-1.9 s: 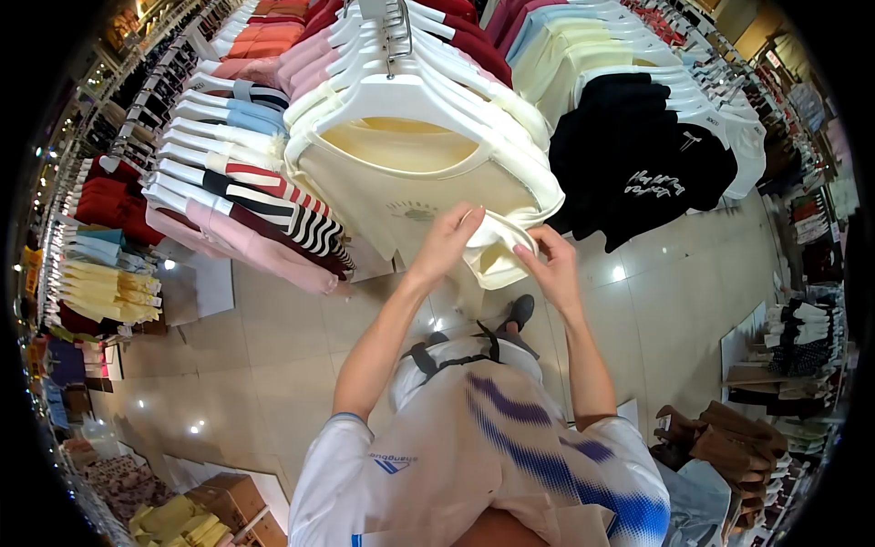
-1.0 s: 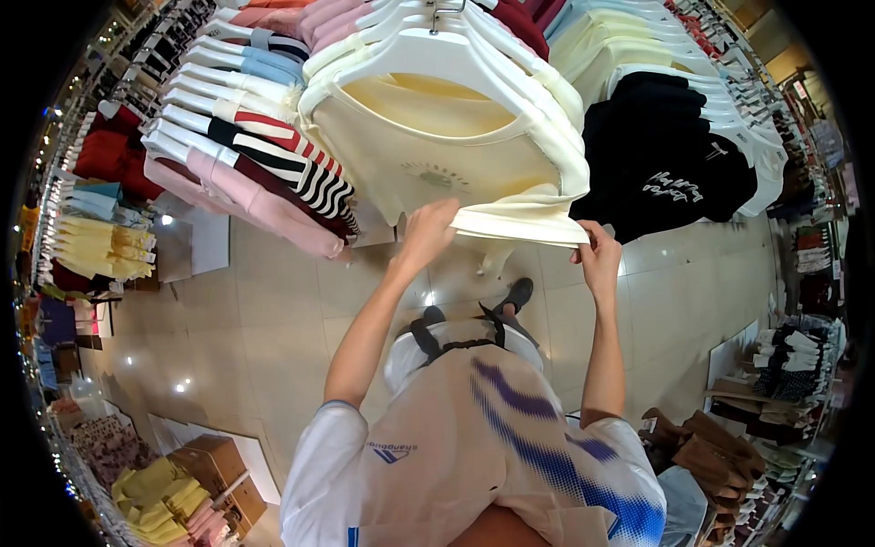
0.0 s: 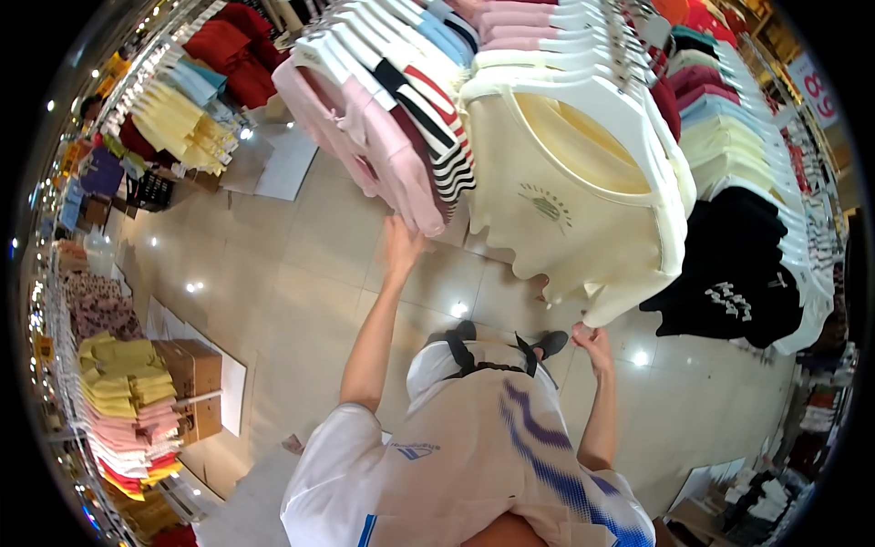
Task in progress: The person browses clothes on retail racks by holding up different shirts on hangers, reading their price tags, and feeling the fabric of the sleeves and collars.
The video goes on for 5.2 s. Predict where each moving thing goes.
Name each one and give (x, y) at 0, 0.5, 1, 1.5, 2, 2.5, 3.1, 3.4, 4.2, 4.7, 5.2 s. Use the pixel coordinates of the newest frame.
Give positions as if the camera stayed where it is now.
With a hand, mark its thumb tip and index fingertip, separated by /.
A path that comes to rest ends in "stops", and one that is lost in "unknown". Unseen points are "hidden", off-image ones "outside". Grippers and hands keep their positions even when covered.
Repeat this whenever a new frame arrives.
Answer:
pink tagged polo shirt on hanger: (372, 150) (379, 166) (397, 194) (403, 194) (378, 201) (379, 196) (387, 194) (391, 184) (390, 186) (391, 182) (393, 179)
left hand: (423, 226)/(407, 219) (460, 236)/(452, 253) (389, 270)/(389, 280) (375, 263)/(385, 256) (330, 279)/(336, 278) (323, 270)/(332, 268) (350, 265)/(350, 271) (375, 256)/(370, 258) (419, 275)/(413, 276) (427, 282)/(422, 267) (431, 286)/(429, 266)
right hand: (576, 330)/(582, 317) (460, 282)/(470, 248) (463, 275)/(457, 265) (497, 271)/(489, 264) (439, 321)/(457, 316) (447, 304)/(461, 302) (446, 284)/(458, 293) (448, 261)/(450, 289) (436, 269)/(445, 276) (456, 269)/(446, 255) (459, 268)/(450, 255)

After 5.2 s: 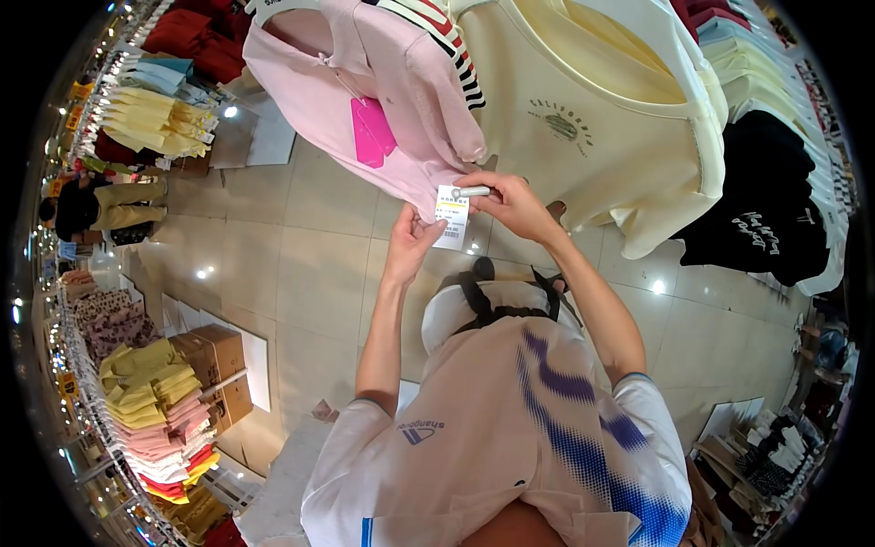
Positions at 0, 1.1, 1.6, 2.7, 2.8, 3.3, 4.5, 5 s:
pink tagged polo shirt on hanger: (383, 105) (382, 104) (381, 103) (361, 85) (356, 85) (348, 104) (334, 130) (335, 82)
maroon shirt on hanger: hidden hidden hidden hidden hidden (399, 91) (388, 75) (373, 85)
left hand: (444, 223)/(439, 201) (450, 225)/(442, 219) (448, 225)/(453, 219) (465, 217)/(457, 220) (458, 219)/(439, 202) (347, 165)/(351, 156) (315, 186)/(319, 191) (305, 68)/(291, 69)
right hand: (475, 199)/(461, 185) (478, 200)/(468, 187) (477, 199)/(467, 185) (450, 150)/(457, 143) (441, 165)/(456, 162) (406, 191)/(401, 177) (429, 144)/(442, 138) (393, 169)/(394, 157)

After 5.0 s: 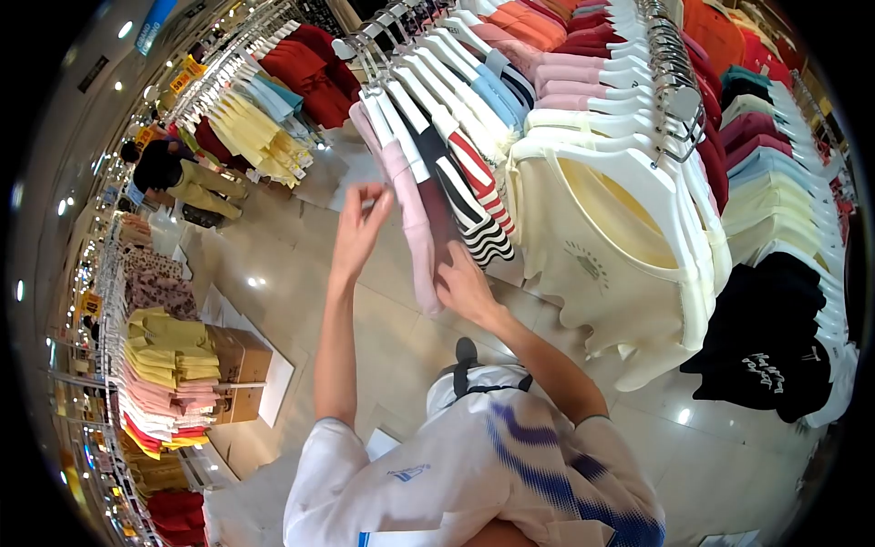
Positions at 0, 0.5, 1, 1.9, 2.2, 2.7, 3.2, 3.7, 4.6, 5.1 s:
pink tagged polo shirt on hanger: (410, 212) (405, 206) (411, 198) (414, 189) (414, 189) (414, 189) (414, 189) (382, 184) (331, 193) (343, 193)
maroon shirt on hanger: (437, 219) (435, 213) (442, 201) (442, 201) (442, 201) (442, 201) (442, 201) (430, 256) hidden hidden
black-and-white striped shirt on hanger: (466, 212) (466, 212) (458, 186) (456, 205) (457, 206) (480, 235) (482, 237) (449, 221) (453, 144) (453, 144)
red-and-white striped shirt on hanger: (481, 182) (481, 182) (481, 182) (481, 182) (481, 182) (481, 182) (481, 182) (483, 172) (474, 142) (474, 142)
left hand: (390, 197)/(381, 188) (415, 141)/(404, 129) (413, 143)/(403, 134) (416, 167)/(400, 150) (464, 247)/(470, 241) (471, 222)/(471, 219) (472, 225)/(475, 219) (446, 242)/(446, 238) (412, 246)/(403, 248) (398, 262)/(392, 266)
right hand: (441, 282)/(444, 272) (438, 281)/(438, 271) (479, 212)/(489, 194) (467, 245)/(479, 246) (482, 271)/(485, 264) (521, 257)/(509, 255) (533, 242)/(518, 246) (511, 197)/(511, 188) (430, 214)/(439, 194) (440, 180)/(445, 156)

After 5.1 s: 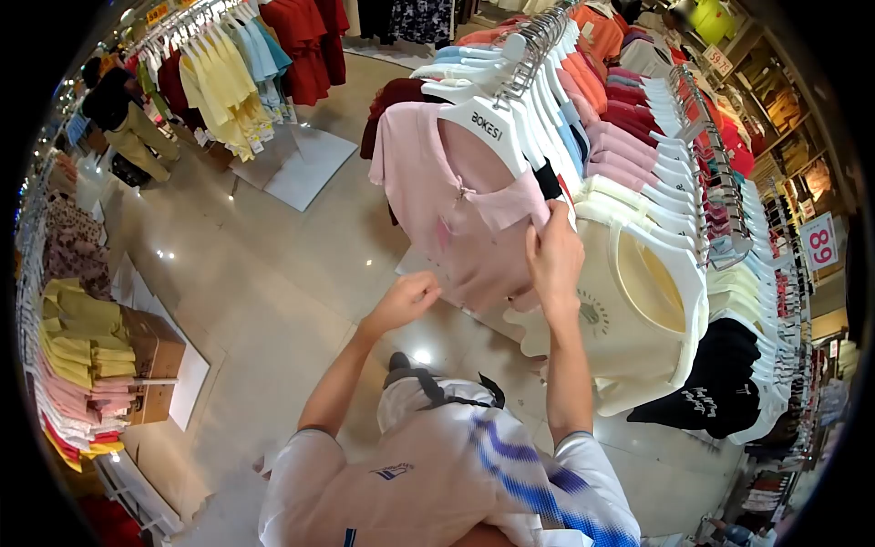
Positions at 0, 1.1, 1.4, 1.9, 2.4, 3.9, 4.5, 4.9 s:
pink tagged polo shirt on hanger: (465, 219) (676, 381) (672, 403) (710, 485) (715, 481) (649, 462) (648, 466) (630, 452)
left hand: (439, 293)/(429, 296) (451, 288)/(458, 279) (570, 438)/(541, 420) (630, 448)/(631, 436) (641, 468)/(646, 459) (591, 443)/(598, 445) (569, 440)/(591, 439) (561, 424)/(562, 413)
right hand: (538, 228)/(553, 207) (772, 349)/(768, 321) (776, 386)/(784, 345) (764, 426)/(774, 386) (757, 414)/(763, 377) (725, 382)/(724, 346) (715, 379)/(713, 348) (688, 366)/(684, 344)

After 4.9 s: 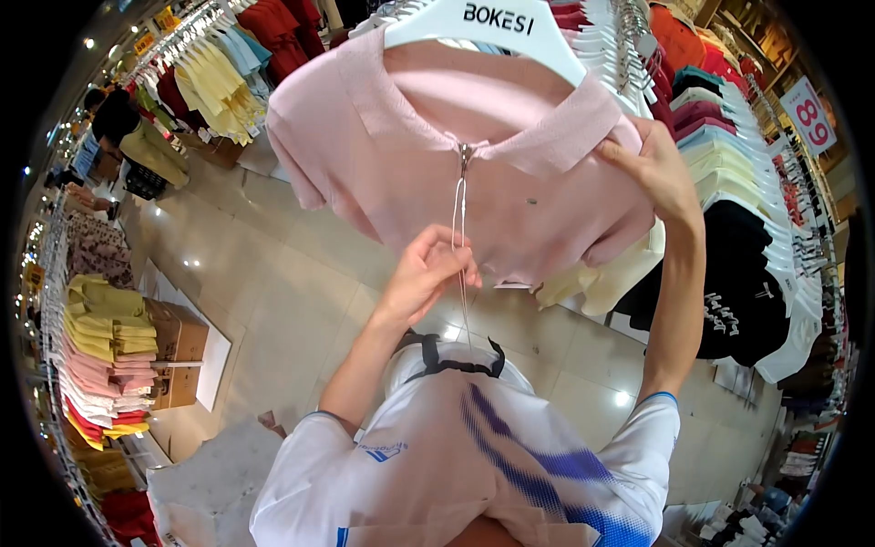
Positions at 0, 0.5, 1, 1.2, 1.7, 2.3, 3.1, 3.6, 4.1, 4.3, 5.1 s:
pink tagged polo shirt on hanger: (462, 185) (409, 149) (386, 114) (393, 114) (401, 120) (400, 111) (388, 112) (393, 119) (420, 144) (425, 146) (379, 127)
left hand: (460, 249)/(466, 241) (399, 196)/(413, 202) (367, 161)/(380, 166) (369, 161)/(381, 165) (367, 165)/(378, 170) (368, 133)/(381, 141) (362, 130)/(374, 137) (351, 139)/(361, 143) (358, 123)/(359, 125) (361, 159)/(360, 147) (377, 137)/(367, 143)
right hand: (595, 147)/(588, 134) (490, 100)/(498, 101) (439, 80)/(459, 81) (438, 87)/(462, 89) (437, 93)/(458, 82) (400, 192)/(400, 184) (433, 163)/(415, 172) (347, 203)/(355, 179) (432, 218)/(440, 219) (417, 205)/(414, 210) (420, 172)/(430, 191)

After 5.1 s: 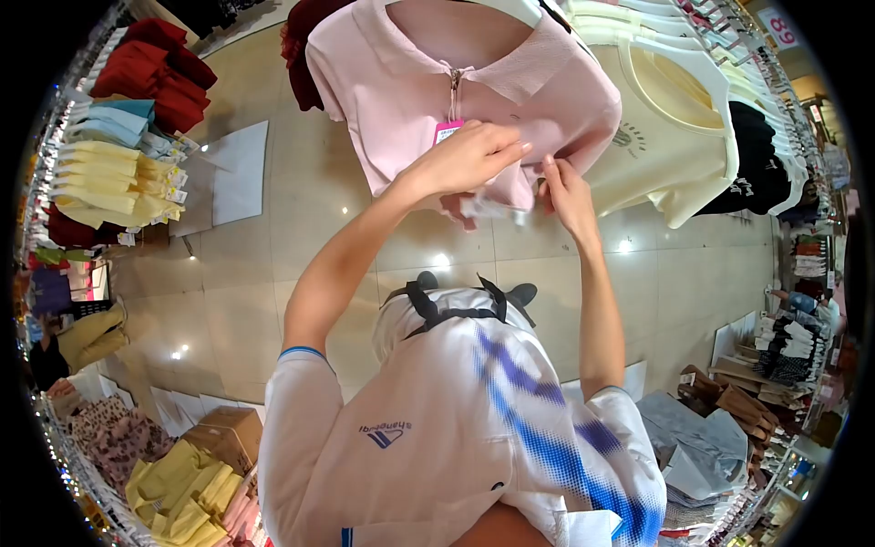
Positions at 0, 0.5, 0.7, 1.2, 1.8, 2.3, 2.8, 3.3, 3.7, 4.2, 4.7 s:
pink tagged polo shirt on hanger: (465, 116) (466, 116) (467, 126) (485, 141) (493, 157) (469, 142) (460, 149) (485, 133) (474, 145) (454, 141) (448, 121)
left hand: (531, 145)/(497, 152) (576, 138)/(542, 143) (574, 122)/(532, 122) (524, 163)/(497, 126) (400, 194)/(402, 187) (362, 171)/(396, 164) (236, 182)/(320, 124) (180, 178)/(217, 87) (235, 166)/(204, 100) (378, 221)/(383, 202) (390, 210)/(388, 198)
right hand: (544, 161)/(543, 174) (557, 172)/(560, 149) (566, 200)/(561, 171) (602, 246)/(568, 196) (640, 236)/(603, 186) (621, 190)/(594, 162) (653, 190)/(615, 146) (731, 179)/(709, 121) (683, 226)/(692, 174) (522, 249)/(510, 226) (498, 224)/(491, 197)

